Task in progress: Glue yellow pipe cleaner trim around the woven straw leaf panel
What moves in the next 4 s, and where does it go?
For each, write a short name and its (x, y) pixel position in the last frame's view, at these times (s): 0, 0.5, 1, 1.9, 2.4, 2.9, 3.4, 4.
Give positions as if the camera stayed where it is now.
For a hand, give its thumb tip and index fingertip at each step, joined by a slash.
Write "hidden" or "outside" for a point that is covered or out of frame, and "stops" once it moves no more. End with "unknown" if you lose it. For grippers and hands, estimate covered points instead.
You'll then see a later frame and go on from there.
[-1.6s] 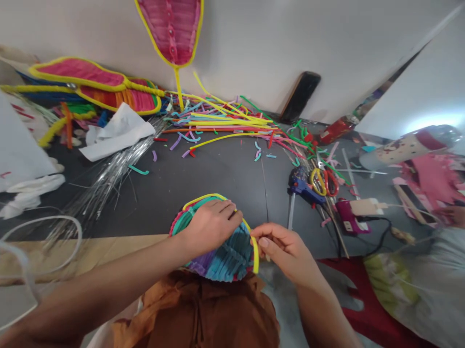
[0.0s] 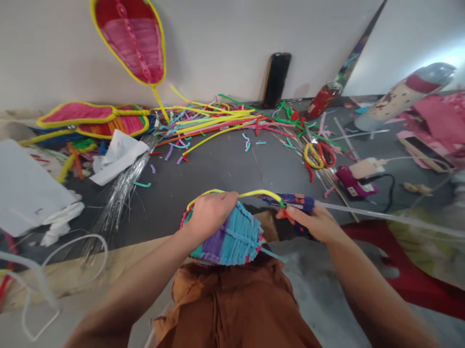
blue hot glue gun: (296, 204) (266, 201) (266, 202) (266, 203) (293, 189) (298, 168) (301, 171) (301, 171)
left hand: (231, 199)/(231, 203) (232, 195)/(231, 193) (232, 195)/(231, 193) (233, 195)/(232, 194) (232, 198)/(232, 198) (228, 203)/(237, 201) (229, 204)/(237, 200) (230, 210)/(242, 204)
right hand: (285, 205)/(280, 213) (261, 203)/(264, 213) (258, 204)/(258, 202) (257, 206)/(257, 203) (280, 192)/(281, 184) (300, 175)/(295, 161) (255, 219)/(248, 215) (257, 222)/(246, 216)

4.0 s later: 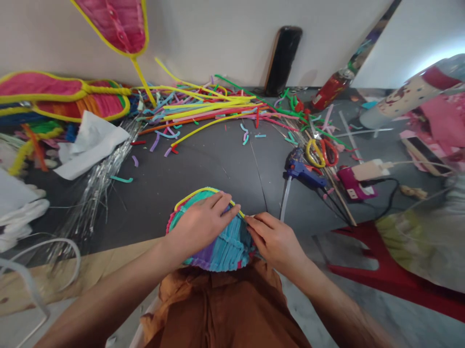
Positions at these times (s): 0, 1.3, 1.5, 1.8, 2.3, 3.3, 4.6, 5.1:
teal, purple and blue woven leaf panel: (211, 238) (199, 249) (198, 248) (197, 246) (200, 250) stops
yellow pipe cleaner trim: (214, 190) (188, 203) (192, 204) (191, 202) (188, 204) (183, 204) stops
blue hot glue gun: (302, 171) (302, 171) (302, 171) (301, 170) (295, 165) (261, 226) (261, 222) (285, 216)
left hand: (223, 212)/(236, 206) (214, 222)/(223, 209) (212, 225)/(221, 208) (213, 222)/(220, 209) (215, 218)/(219, 214) (216, 215)/(217, 215) (213, 213)/(215, 214) (212, 217)/(217, 214)
right hand: (251, 227)/(240, 219) (243, 219)/(235, 209) (254, 213)/(245, 203) (312, 183)/(309, 173) (302, 176)/(300, 157) (259, 236)/(257, 220) (257, 232)/(258, 219) (278, 223)/(281, 204)

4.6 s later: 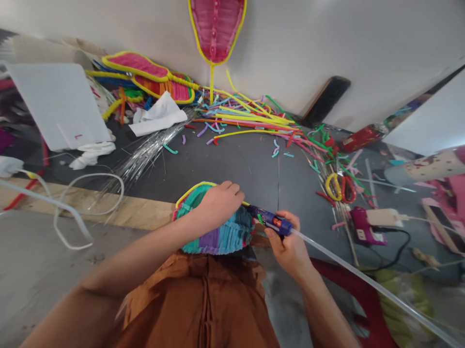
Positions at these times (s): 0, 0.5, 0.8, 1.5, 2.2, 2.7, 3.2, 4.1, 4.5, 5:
teal, purple and blue woven leaf panel: (213, 225) (213, 225) (214, 224) (213, 225) (212, 224) (213, 223) (212, 223) (212, 222) (202, 219) (201, 208)
yellow pipe cleaner trim: (211, 184) (211, 184) (212, 183) (212, 184) (214, 184) (216, 184) (216, 184) (216, 183) (206, 180) (204, 173)
blue hot glue gun: (273, 221) (297, 222) (311, 193) (319, 198) stops
left hand: (233, 200)/(233, 202) (230, 202)/(234, 203) (231, 201)/(235, 202) (236, 202)/(238, 202) (235, 209)/(240, 206) (232, 212)/(248, 206) (235, 212)/(247, 206) (238, 215)/(251, 210) (228, 206)/(242, 201) (229, 204)/(239, 197)
right hand: (268, 228)/(270, 218) (289, 227)/(296, 211) (317, 204)/(320, 187) (256, 215)/(248, 211) (258, 218)/(247, 210) (262, 220)/(255, 215) (258, 225)/(252, 219) (257, 244)/(247, 227) (250, 223)/(243, 217) (247, 216)/(244, 205)

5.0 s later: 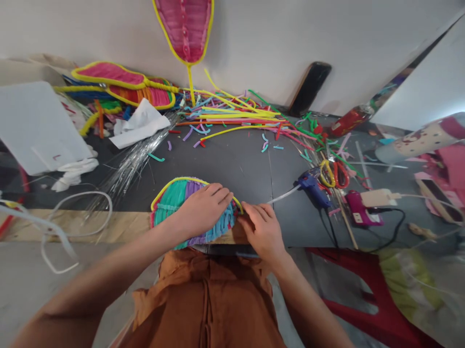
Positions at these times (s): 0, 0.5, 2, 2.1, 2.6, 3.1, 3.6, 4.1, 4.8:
teal, purple and blue woven leaf panel: (194, 215) (194, 213) (194, 214) (193, 215) (216, 215) (218, 213) stops
left hand: (223, 206)/(232, 198) (221, 207)/(234, 198) (225, 213)/(235, 202) (226, 213)/(236, 201) (229, 182)/(238, 176) (232, 179)/(238, 173) (228, 169)/(236, 171) (231, 173)/(237, 177) (235, 179)/(240, 177)
right hand: (242, 216)/(238, 205) (243, 219)/(235, 211) (248, 213)/(249, 216) (249, 211)/(250, 213) (255, 173)/(253, 174) (246, 180)/(243, 180) (247, 178)/(242, 180) (246, 180)/(241, 181) (248, 183)/(243, 184)

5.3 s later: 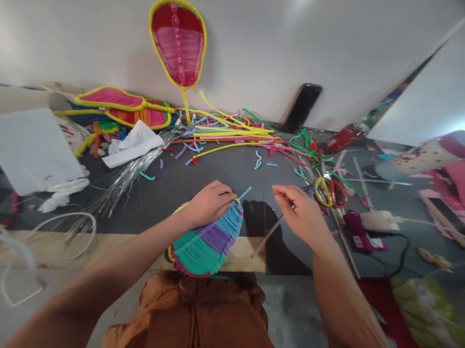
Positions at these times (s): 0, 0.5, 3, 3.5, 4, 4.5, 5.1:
blue hot glue gun: (302, 196) (303, 202) (293, 211) (298, 195) (303, 201) stops
right hand: (277, 197)/(270, 190) (301, 208)/(308, 195) (287, 216)/(288, 204) (281, 206)/(274, 194) (242, 206)/(239, 204) (247, 204)/(238, 205) (247, 208)/(237, 206)

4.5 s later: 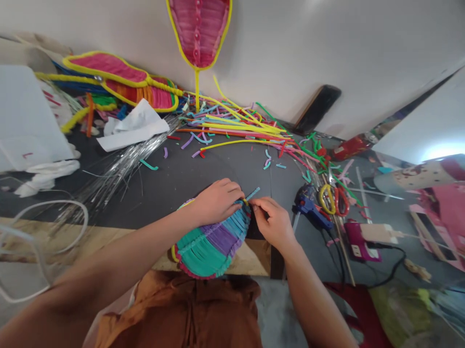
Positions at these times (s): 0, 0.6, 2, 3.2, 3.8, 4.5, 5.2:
teal, purple and blue woven leaf panel: (213, 237) (212, 236) (212, 237) (210, 235) (207, 235) (212, 236) (231, 229)
yellow pipe cleaner trim: (187, 202) (187, 202) (187, 202) (188, 202) (187, 197) (197, 200) (218, 196)
left hand: (242, 205)/(243, 200) (243, 205)/(245, 199) (242, 206)/(244, 201) (229, 191)/(228, 190) (229, 195)/(230, 191) (234, 190)/(234, 190) (234, 195)/(234, 196)
right hand: (257, 206)/(248, 205) (257, 210)/(247, 207) (258, 216)/(244, 204) (259, 215)/(244, 205) (241, 199)/(235, 196) (245, 198)/(241, 200) (255, 190)/(246, 186)

